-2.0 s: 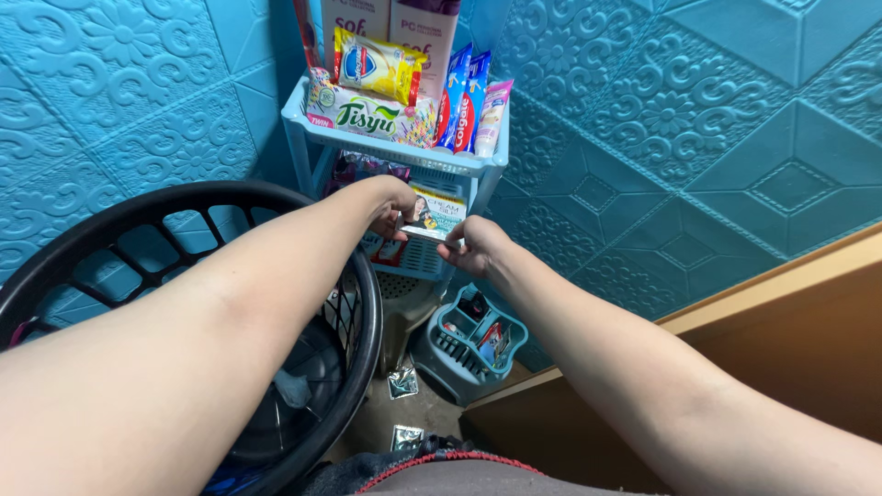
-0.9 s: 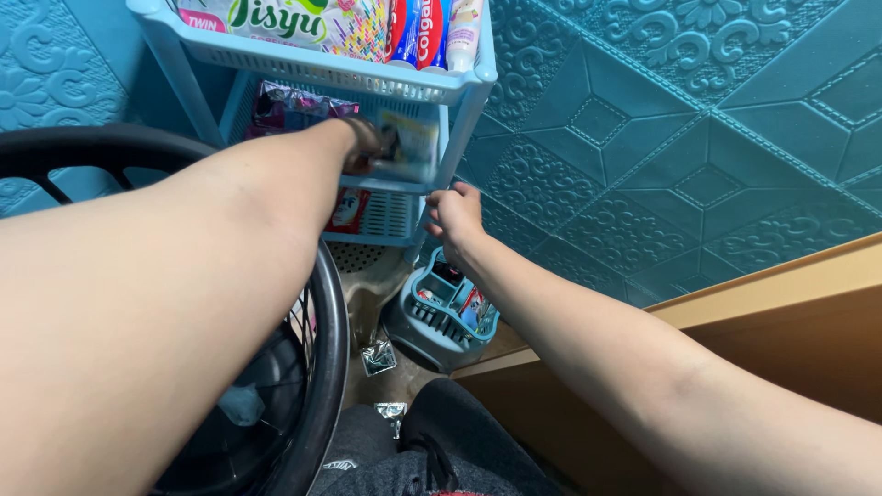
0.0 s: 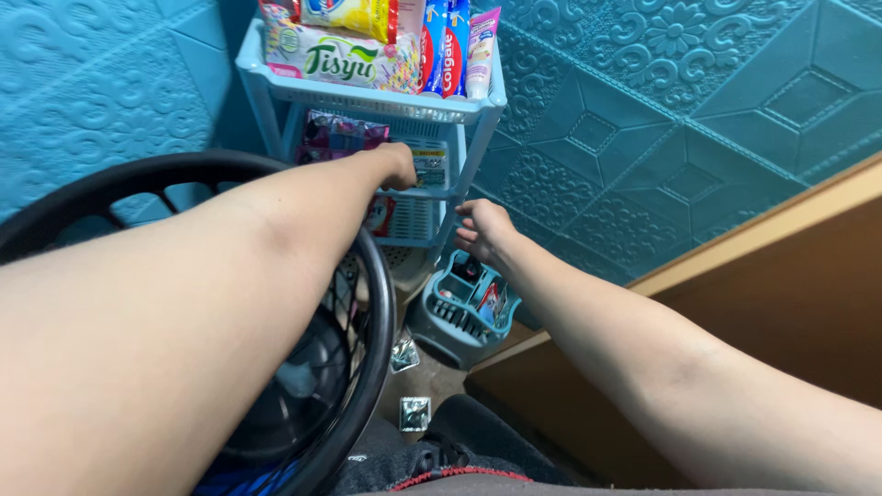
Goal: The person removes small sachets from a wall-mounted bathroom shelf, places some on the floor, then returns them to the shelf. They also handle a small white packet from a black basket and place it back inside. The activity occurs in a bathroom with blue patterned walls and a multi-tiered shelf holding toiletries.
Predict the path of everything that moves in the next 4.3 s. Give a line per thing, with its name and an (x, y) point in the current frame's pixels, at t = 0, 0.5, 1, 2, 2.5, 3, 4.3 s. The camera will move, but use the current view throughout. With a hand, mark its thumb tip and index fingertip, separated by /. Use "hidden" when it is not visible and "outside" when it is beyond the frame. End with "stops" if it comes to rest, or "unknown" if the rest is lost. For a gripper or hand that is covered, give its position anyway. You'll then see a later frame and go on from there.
Cream Silk foil sachet: (415, 412) (415, 412) (415, 412) (415, 412) (415, 412) (415, 412) (442, 412)
left hand: (403, 181)/(397, 178) (400, 231)/(404, 228) (439, 290)/(447, 288) (456, 450)/(461, 440) (435, 432)/(436, 429) (423, 426)/(420, 424) (428, 438)/(423, 411)
right hand: (460, 209)/(462, 210) (453, 276)/(451, 278) (467, 321)/(461, 324) (488, 423)/(484, 426) (473, 416)/(472, 416) (464, 414)/(464, 413) (460, 443)/(458, 439)

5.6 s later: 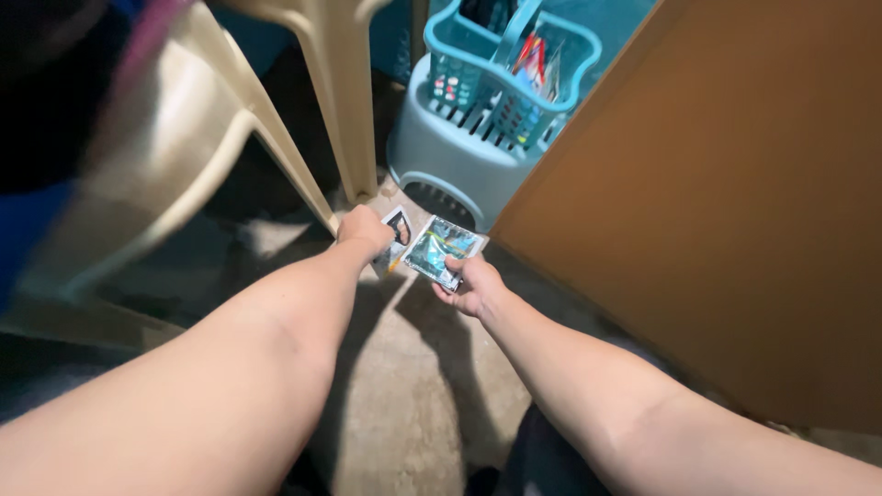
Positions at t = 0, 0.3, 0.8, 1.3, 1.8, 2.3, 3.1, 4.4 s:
Cream Silk foil sachet: (394, 237) (382, 230) (355, 69) hidden hidden hidden hidden hidden
left hand: (391, 232)/(384, 229) (390, 220)/(371, 199) (399, 36)/(391, 111) unknown
right hand: (449, 259)/(452, 249) (452, 256)/(451, 248) (479, 144)/(471, 108) unknown

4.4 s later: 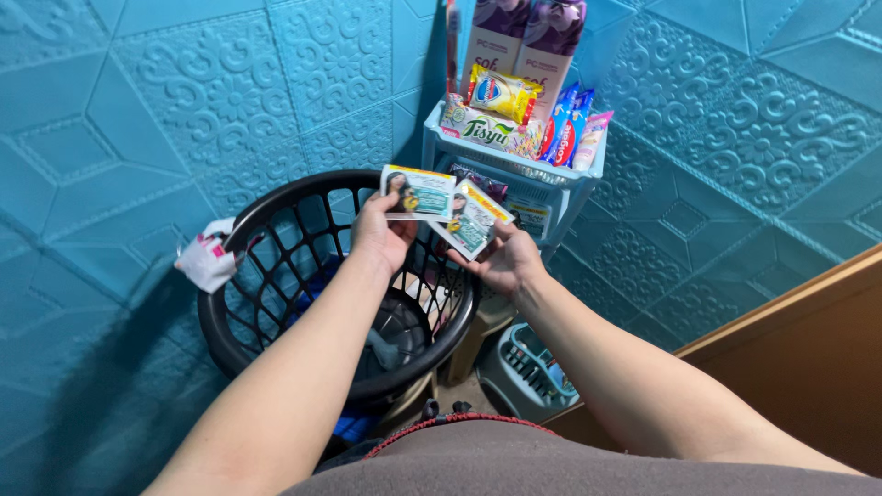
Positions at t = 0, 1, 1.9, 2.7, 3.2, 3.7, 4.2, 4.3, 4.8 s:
Cream Silk foil sachet: (418, 194) (434, 228) (436, 226) (454, 218) (467, 219) (480, 216) (480, 221) (483, 219) (473, 221)
Cream Silk foil sachet: (473, 219) (433, 233) (434, 230) (451, 220) (464, 221) (476, 218) (477, 223) (479, 221) (469, 223)
left hand: (395, 192)/(396, 182) (417, 223)/(414, 215) (407, 180)/(444, 205) (422, 182)/(463, 196) (434, 185)/(471, 202) (446, 186)/(481, 207) (449, 195)/(485, 209) (451, 193)/(487, 209) (448, 186)/(482, 205)
right hand: (500, 220)/(481, 218) (440, 231)/(440, 222) (436, 226)/(447, 220) (467, 228)/(483, 199) (479, 230)/(487, 210) (496, 228)/(506, 214) (495, 233)/(503, 222) (491, 231)/(508, 215) (476, 226)/(487, 219)

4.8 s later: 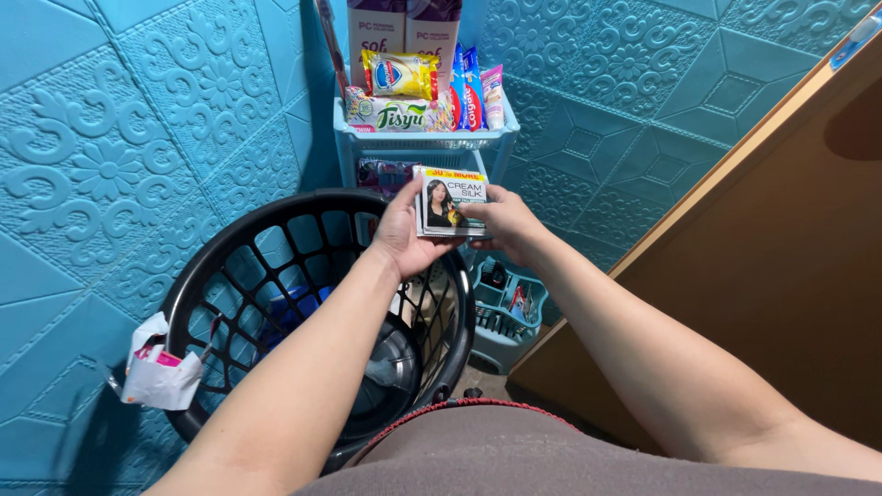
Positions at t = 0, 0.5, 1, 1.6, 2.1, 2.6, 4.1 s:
Cream Silk foil sachet: (453, 204) (440, 223) (429, 243) (431, 259) (437, 226) (452, 205) (450, 213)
Cream Silk foil sachet: (451, 207) (437, 226) hidden hidden hidden hidden hidden
left hand: (416, 178)/(454, 185) (398, 200)/(439, 205) (388, 220)/(428, 230) (419, 248)/(428, 246) (418, 199)/(427, 204) (457, 198)/(454, 195) (431, 227)/(440, 217)
right hand: (462, 207)/(463, 197) (447, 227)/(458, 216) (466, 210)/(465, 233) (454, 229)/(456, 230) (454, 212)/(447, 223) (461, 188)/(462, 195) (462, 203)/(464, 202)

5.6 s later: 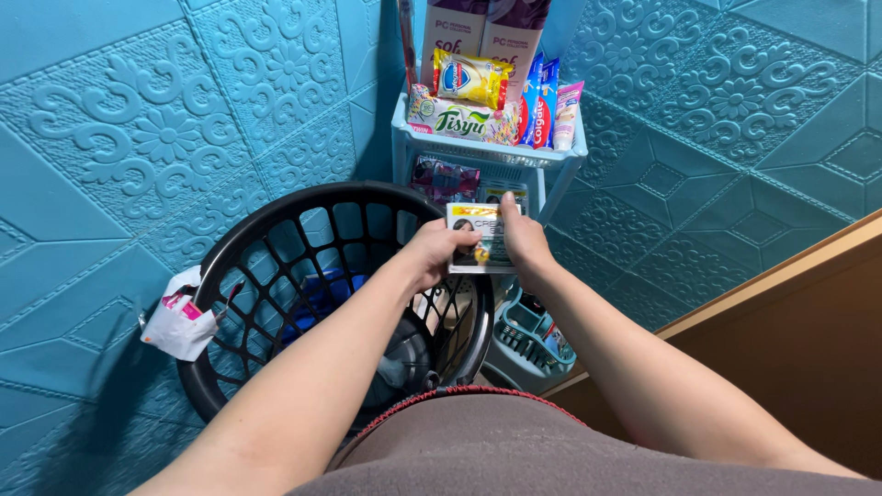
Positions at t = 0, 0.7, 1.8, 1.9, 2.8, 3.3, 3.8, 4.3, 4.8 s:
Cream Silk foil sachet: (480, 238) (477, 224) (527, 210) (533, 210) (503, 211) (509, 194) stops
left hand: (477, 232)/(478, 228) (453, 181)/(456, 212) (503, 206)/(478, 202) (494, 221)/(475, 219) (483, 220)/(471, 219) stops
right hand: (509, 196)/(494, 222) (501, 180)/(479, 205) (539, 225)/(533, 232) (546, 226)/(541, 229) (521, 212)/(511, 210) (522, 188)/(515, 193) (475, 217)/(490, 206) (477, 224)/(489, 214) (481, 217)/(494, 215)

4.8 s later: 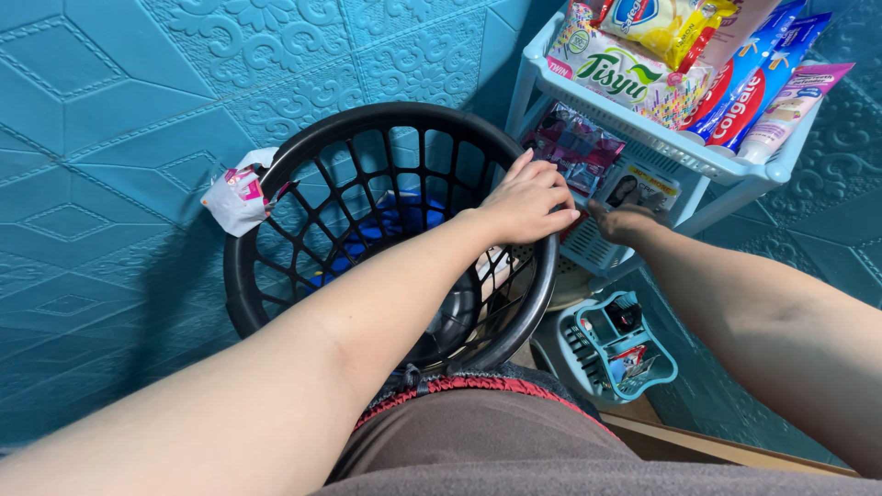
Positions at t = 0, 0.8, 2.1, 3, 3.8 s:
left hand: (574, 219)/(565, 213) (578, 230)/(569, 220) (571, 237)/(563, 218) (570, 234)/(565, 217) (585, 241)/(577, 222)
right hand: (588, 204)/(608, 206) (595, 246)/(613, 229) (579, 216)/(600, 219) (606, 206)/(632, 185) (601, 253)/(625, 225)

